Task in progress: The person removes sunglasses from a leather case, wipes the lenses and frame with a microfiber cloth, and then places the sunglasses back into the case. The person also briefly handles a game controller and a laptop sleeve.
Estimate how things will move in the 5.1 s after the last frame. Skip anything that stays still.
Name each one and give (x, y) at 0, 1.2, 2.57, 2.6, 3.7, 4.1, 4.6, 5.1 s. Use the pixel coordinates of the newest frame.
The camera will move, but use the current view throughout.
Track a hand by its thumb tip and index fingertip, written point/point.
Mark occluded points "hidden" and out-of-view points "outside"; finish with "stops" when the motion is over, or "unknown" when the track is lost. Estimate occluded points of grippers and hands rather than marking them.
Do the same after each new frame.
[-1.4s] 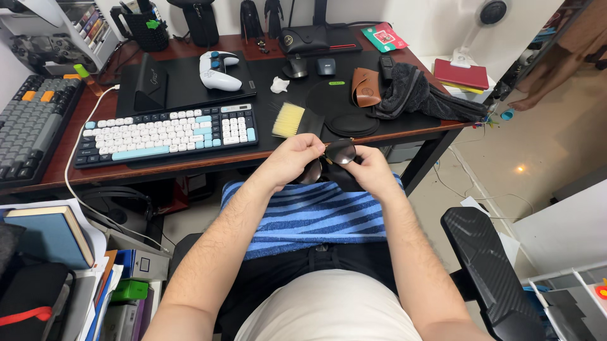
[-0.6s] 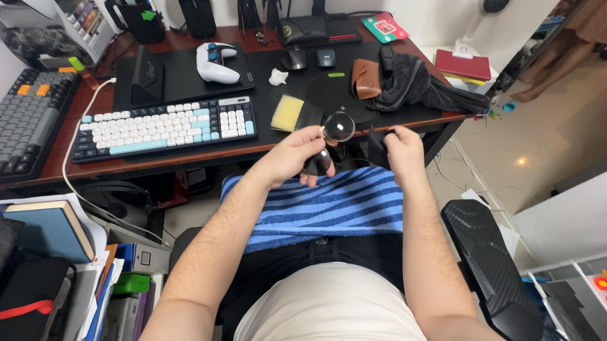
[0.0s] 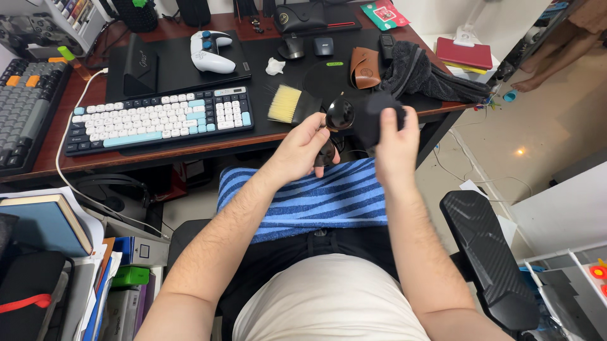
black microfiber cloth: (374, 117) (336, 113) (340, 117) (339, 116) (358, 113) (351, 143) (353, 148) (359, 145)
left hand: (328, 129)/(339, 128) (332, 141)/(340, 133) (329, 138)/(338, 130) (329, 138)/(338, 130) (331, 132)/(340, 135) (326, 126)/(326, 143) (329, 127)/(325, 144) (331, 130)/(326, 145)
right hand: (384, 110)/(380, 107) (342, 123)/(342, 115) (345, 126)/(345, 118) (348, 124)/(347, 117) (360, 110)/(358, 104) (350, 123)/(343, 114) (350, 123)/(345, 122) (356, 118)/(348, 119)

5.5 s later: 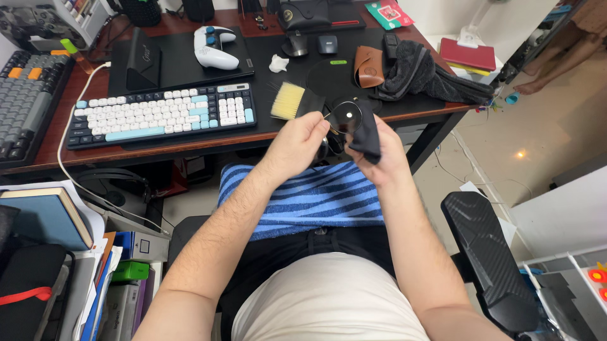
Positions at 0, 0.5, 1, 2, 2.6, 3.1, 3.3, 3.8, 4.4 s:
gold-framed sunglasses: (336, 130) (341, 130) (338, 136) (334, 132) (339, 134) (239, 151) (188, 166) (177, 175) (179, 176)
black microfiber cloth: (366, 134) (351, 114) (341, 114) (338, 112) (353, 121) (241, 120) (164, 142) (160, 152) (149, 153)
left hand: (328, 120)/(320, 136) (337, 136)/(330, 143) (334, 135)/(332, 141) (329, 137)/(333, 139) (331, 138)/(342, 138) (235, 154)/(247, 140) (184, 169)/(195, 151) (174, 178)/(182, 162) (178, 180)/(189, 168)
right hand: (367, 119)/(359, 119) (361, 112)/(364, 110) (350, 117)/(352, 114) (344, 116)/(346, 111) (360, 112)/(363, 110) (249, 103)/(251, 100) (181, 145)/(178, 139) (171, 150)/(168, 145) (162, 150)/(161, 144)

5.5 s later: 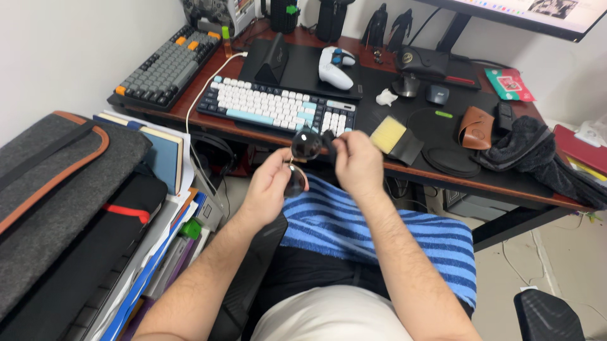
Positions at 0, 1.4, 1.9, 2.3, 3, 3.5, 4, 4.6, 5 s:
gold-framed sunglasses: (299, 161) (282, 145) (273, 148) (278, 148) (275, 157) (267, 150) stops
black microfiber cloth: (329, 143) (288, 166) (283, 167) (287, 171) (290, 161) (278, 169) (289, 166) (280, 164) (303, 169)
left hand: (289, 164)/(304, 156) (269, 151)/(294, 146) (253, 148)/(289, 138) (252, 152)/(293, 142) (260, 154)/(283, 145) (257, 154)/(285, 145) (259, 153)/(284, 145) (261, 155)/(282, 141) (254, 151)/(274, 140)
right hand: (338, 138)/(342, 138) (288, 167)/(291, 165) (287, 172)/(289, 168) (291, 165)/(293, 161) (296, 165)/(298, 160) (286, 173)/(287, 167) (293, 170)/(296, 169) (289, 172)/(290, 166) (308, 156)/(310, 157)

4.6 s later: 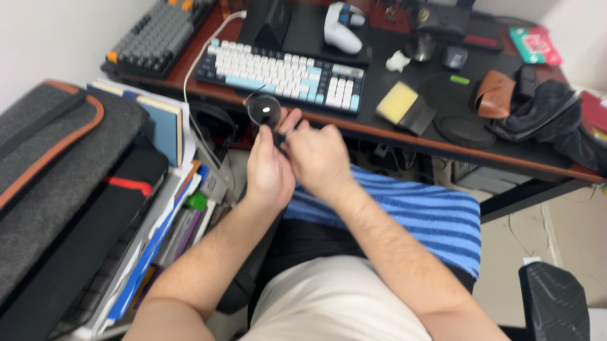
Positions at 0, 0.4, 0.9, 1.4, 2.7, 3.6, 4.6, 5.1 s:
gold-framed sunglasses: (268, 121) (267, 126) (273, 132) (285, 143) (284, 153) (294, 163) (298, 162) (296, 158)
black microfiber cloth: (280, 139) (305, 144) (305, 156) (308, 150) (317, 135) (294, 134) (305, 146) (306, 145)
left hand: (260, 130)/(282, 114) (252, 125)/(273, 113) (258, 128)/(277, 126) (253, 142)/(289, 131) (261, 121)/(299, 126) (276, 126)/(302, 132) (282, 128)/(308, 140) (277, 127)/(308, 131)
right hand: (289, 148)/(291, 141) (310, 131)/(312, 132) (306, 138)/(296, 148) (310, 135)/(305, 143) (321, 135)/(322, 125) (302, 136)/(300, 127) (314, 151)/(304, 141) (318, 150)/(306, 140)

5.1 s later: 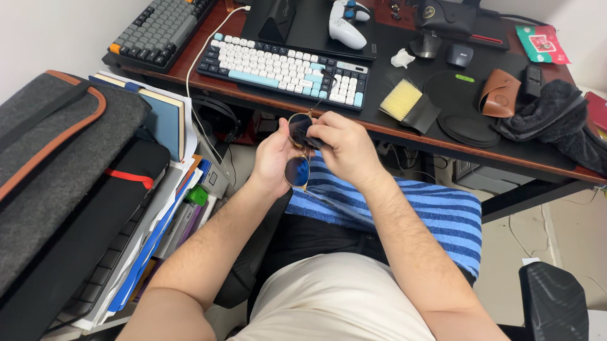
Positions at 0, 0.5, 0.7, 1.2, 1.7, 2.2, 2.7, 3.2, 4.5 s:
gold-framed sunglasses: (299, 152) (304, 154) (300, 154) (301, 155) (303, 156) (290, 139) (287, 134) (289, 140) (288, 139)
black microfiber cloth: (309, 138) (312, 120) (298, 129) (301, 134) (303, 135) (323, 130) (284, 162) (297, 164) (300, 156)
left hand: (280, 120)/(312, 124) (287, 122)/(316, 122) (284, 121)/(310, 122) (281, 122)/(311, 123) (285, 123)/(313, 124) (267, 111)/(302, 108) stops
right hand: (321, 144)/(310, 133) (315, 121)/(314, 113) (304, 131)/(300, 123) (309, 138)/(300, 128) (308, 135)/(301, 125) (328, 135)/(324, 126) (296, 165)/(288, 156) (307, 168)/(297, 162) (308, 159)/(300, 153)

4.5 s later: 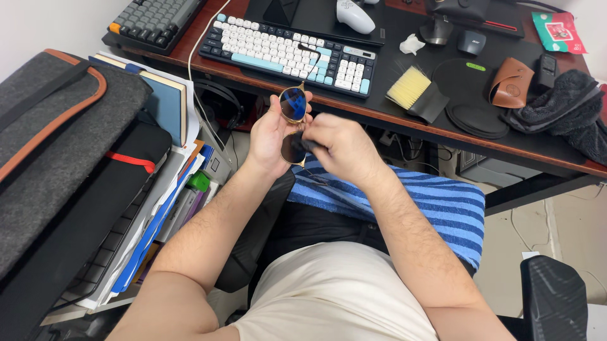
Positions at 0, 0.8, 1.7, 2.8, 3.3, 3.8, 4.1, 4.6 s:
gold-framed sunglasses: (293, 126) (291, 122) (286, 118) (286, 125) (297, 133) (297, 136) stops
black microfiber cloth: (305, 144) (293, 153) (286, 147) (302, 126) (293, 103) (298, 108) (289, 109) (294, 112)
left hand: (271, 95)/(306, 96) (267, 96)/(303, 96) (264, 93)/(298, 93) (261, 93)/(298, 88) (274, 100)/(306, 97) (275, 104)/(303, 96) (279, 106)/(304, 98) (273, 104)/(303, 101)
right hand: (314, 147)/(305, 141) (308, 162)/(295, 156) (300, 152)/(290, 146) (310, 129)/(304, 119) (306, 100)/(301, 91) (299, 103)/(297, 93) (297, 108)/(293, 96) (306, 121)/(293, 105)

